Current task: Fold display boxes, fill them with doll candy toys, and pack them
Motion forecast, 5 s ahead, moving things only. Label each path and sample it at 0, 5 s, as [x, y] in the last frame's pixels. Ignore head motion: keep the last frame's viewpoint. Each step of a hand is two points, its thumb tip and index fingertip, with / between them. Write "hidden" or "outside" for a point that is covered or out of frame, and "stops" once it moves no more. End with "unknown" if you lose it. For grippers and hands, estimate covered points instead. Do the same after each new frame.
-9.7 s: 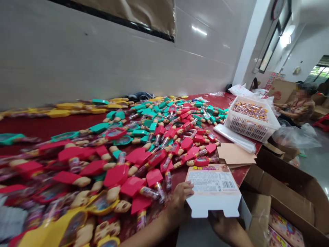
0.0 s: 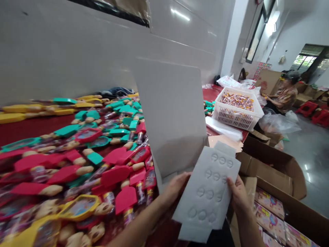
peach die-cut cardboard insert: [208, 192] [181, 158]
left hand: [189, 177]/[201, 183] [162, 166]/[158, 159]
right hand: [228, 177]/[225, 168] [201, 145]/[211, 128]

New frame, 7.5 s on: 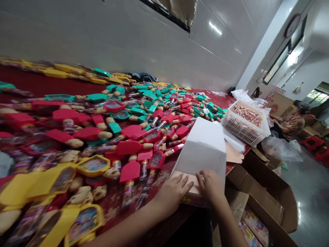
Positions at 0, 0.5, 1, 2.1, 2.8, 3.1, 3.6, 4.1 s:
printed display box with white lid: [202, 161] [214, 131] [205, 124] [201, 130] [208, 131] [208, 126] [207, 123] [208, 126]
peach die-cut cardboard insert: [191, 183] [184, 180] [181, 167] [150, 174] stops
red doll candy toy: [114, 239] [114, 239] [114, 239] [177, 158] [153, 162] [145, 150] [142, 141] [152, 166]
left hand: [178, 195]/[191, 185] [183, 198]/[186, 171] [175, 181]/[177, 169] [166, 170]/[175, 158] [164, 158]/[173, 157] [161, 157]/[165, 158] [165, 152]/[169, 152] [165, 154]/[169, 152]
right hand: [197, 176]/[198, 181] [191, 176]/[191, 178] [188, 165]/[189, 166] [192, 154]/[195, 160] [164, 163]/[166, 166] [163, 157]/[161, 155] [170, 147]/[167, 144] [139, 191]/[135, 188]

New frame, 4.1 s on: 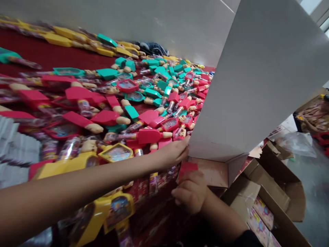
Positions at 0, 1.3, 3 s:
red doll candy toy: [188, 172] [194, 155] [197, 153]
right hand: [175, 195]/[169, 189] [198, 154]/[190, 144] [150, 217]/[149, 183]

